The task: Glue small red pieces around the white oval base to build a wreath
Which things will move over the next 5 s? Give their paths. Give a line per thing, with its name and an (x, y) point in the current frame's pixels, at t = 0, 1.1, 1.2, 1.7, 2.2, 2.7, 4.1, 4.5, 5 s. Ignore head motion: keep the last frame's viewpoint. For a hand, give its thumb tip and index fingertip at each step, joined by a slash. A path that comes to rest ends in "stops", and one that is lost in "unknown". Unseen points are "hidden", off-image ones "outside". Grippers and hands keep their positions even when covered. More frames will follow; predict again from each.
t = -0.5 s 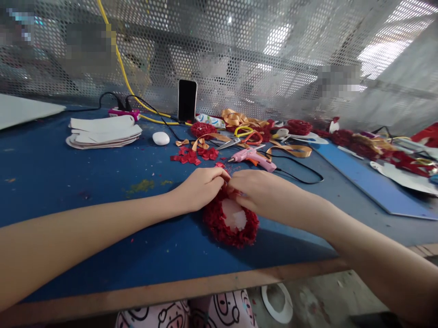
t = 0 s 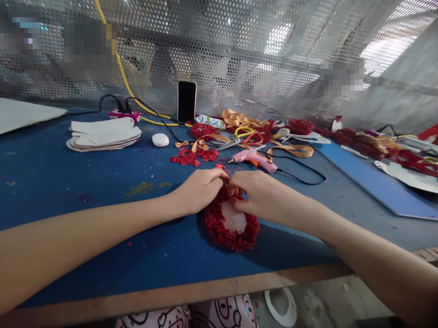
red wreath on white oval base: (230, 221) (224, 230) stops
pink hot glue gun: (253, 159) (250, 157) (250, 157) (250, 152) (252, 148) (249, 155) (249, 155) (253, 149) (248, 157)
small red fabric piece: hidden (225, 172) (227, 172) (232, 179) (236, 185) stops
left hand: (220, 180)/(233, 188) (216, 181)/(226, 179) (219, 182)/(228, 179) (225, 186)/(233, 181) (232, 188)/(236, 190) (234, 194)/(234, 191) (233, 193)/(235, 190) (233, 194)/(234, 190) (227, 177)/(224, 183)
right hand: (239, 198)/(233, 200) (250, 163)/(263, 166) (249, 165)/(263, 170) (257, 161)/(257, 141) (260, 161)/(257, 147) (253, 166)/(257, 162) (259, 161)/(254, 157) (263, 155)/(258, 137) (242, 177)/(245, 171)

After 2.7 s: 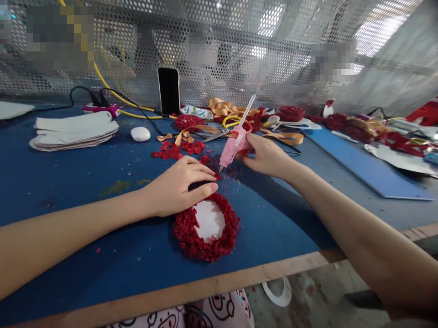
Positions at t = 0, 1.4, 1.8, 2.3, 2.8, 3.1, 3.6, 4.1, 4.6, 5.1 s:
small red fabric piece: (218, 177) (218, 177) (220, 176) (217, 176) (217, 175) (219, 172) (215, 174) (215, 171) (214, 173) (215, 168)
left hand: (216, 186)/(219, 183) (215, 186)/(220, 182) (215, 186)/(219, 183) (209, 169)/(209, 175) (207, 165)/(206, 177) (206, 159)/(204, 166) (214, 169)/(209, 184) (214, 173)/(209, 180) (214, 175)/(209, 181) (219, 182)/(215, 179)
right hand: (241, 156)/(244, 152) (245, 150)/(241, 146) (249, 143)/(242, 124) (227, 168)/(231, 161) (223, 177)/(224, 179) (224, 171)/(225, 174) (221, 176)/(223, 180) (224, 172)/(222, 174) (219, 175)/(216, 173) (222, 170)/(220, 170)

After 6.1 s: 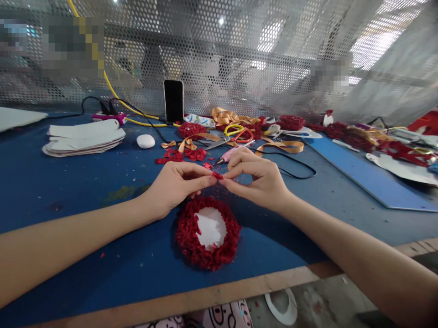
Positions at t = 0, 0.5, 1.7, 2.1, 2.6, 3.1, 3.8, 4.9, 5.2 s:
small red fabric piece: (218, 177) (218, 178) (215, 183) (215, 179) (217, 177) (216, 194) (217, 185) (211, 173) (216, 174)
left hand: (218, 183)/(214, 179) (218, 183)/(215, 181) (211, 186)/(214, 187) (211, 185)/(215, 185) (220, 182)/(216, 181) (218, 202)/(212, 201) (217, 189)/(215, 190) (214, 174)/(210, 173) (219, 179)/(216, 181)
right hand: (223, 180)/(224, 184) (223, 181)/(226, 185) (220, 183)/(218, 186) (219, 181)/(217, 181) (221, 177)/(222, 178) (221, 199)/(212, 190) (221, 189)/(215, 184) (228, 171)/(229, 173) (222, 175)/(221, 178)

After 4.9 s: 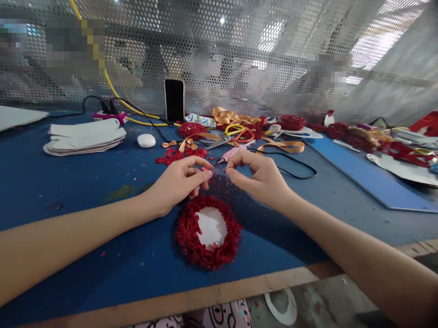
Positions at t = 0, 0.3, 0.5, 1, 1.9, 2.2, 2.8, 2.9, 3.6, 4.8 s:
left hand: (215, 173)/(211, 173) (220, 179)/(217, 180) (220, 180)/(215, 181) (216, 172)/(210, 179) (216, 175)/(212, 180) (214, 175)/(210, 179) (214, 179)/(210, 183) (215, 178)/(211, 182) (217, 172)/(212, 182) (211, 167)/(206, 180)
right hand: (229, 171)/(229, 173) (223, 175)/(222, 177) (219, 177)/(217, 178) (234, 159)/(228, 165) (234, 159)/(229, 166) (234, 160)/(230, 168) (232, 161)/(228, 170) stops

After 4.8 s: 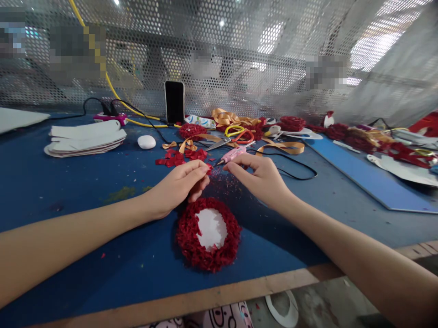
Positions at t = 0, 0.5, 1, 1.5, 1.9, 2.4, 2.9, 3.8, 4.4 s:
pink hot glue gun: (235, 155) (235, 155) (235, 155) (235, 155) (235, 155) (235, 155) (235, 155) (241, 145) (253, 145)
small red fabric piece: (210, 169) (212, 169) (214, 170) (218, 174) (217, 177) (219, 177) (218, 179) (210, 170) (208, 169)
left hand: (211, 168)/(206, 181) (214, 169)/(209, 175) (215, 169)/(212, 178) (220, 179)/(217, 183) (220, 181)/(220, 183) (220, 180)/(218, 181) (221, 182)/(216, 183) (214, 176)/(209, 178) (212, 171)/(206, 177)
right hand: (230, 164)/(225, 173) (229, 166)/(225, 173) (228, 165)/(225, 174) (221, 176)/(217, 174) (222, 177)/(215, 178) (224, 176)/(221, 180) (224, 179)/(222, 183) (243, 156)/(248, 150) (243, 159)/(257, 163)

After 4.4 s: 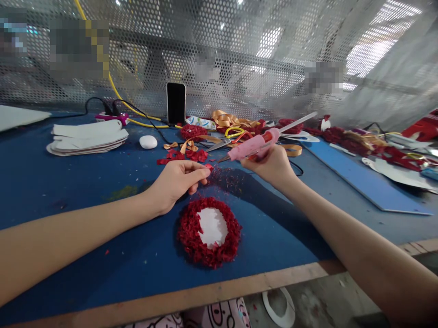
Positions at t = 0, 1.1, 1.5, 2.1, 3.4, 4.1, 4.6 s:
pink hot glue gun: (253, 147) (247, 151) (246, 151) (245, 151) (236, 157) stops
small red fabric piece: (209, 169) (209, 169) (209, 169) (210, 169) (220, 177) (226, 174) hidden
left hand: (213, 171)/(208, 177) (213, 173)/(207, 180) (213, 173)/(208, 179) (212, 175)/(210, 178) (220, 178)/(218, 178) (210, 184)/(219, 180) (202, 187)/(216, 178)
right hand: (243, 160)/(256, 164) (247, 163)/(258, 166) (247, 163)/(257, 165) (246, 164)/(257, 166) (218, 178)/(218, 182) (227, 170)/(224, 171) (222, 202)/(218, 209)

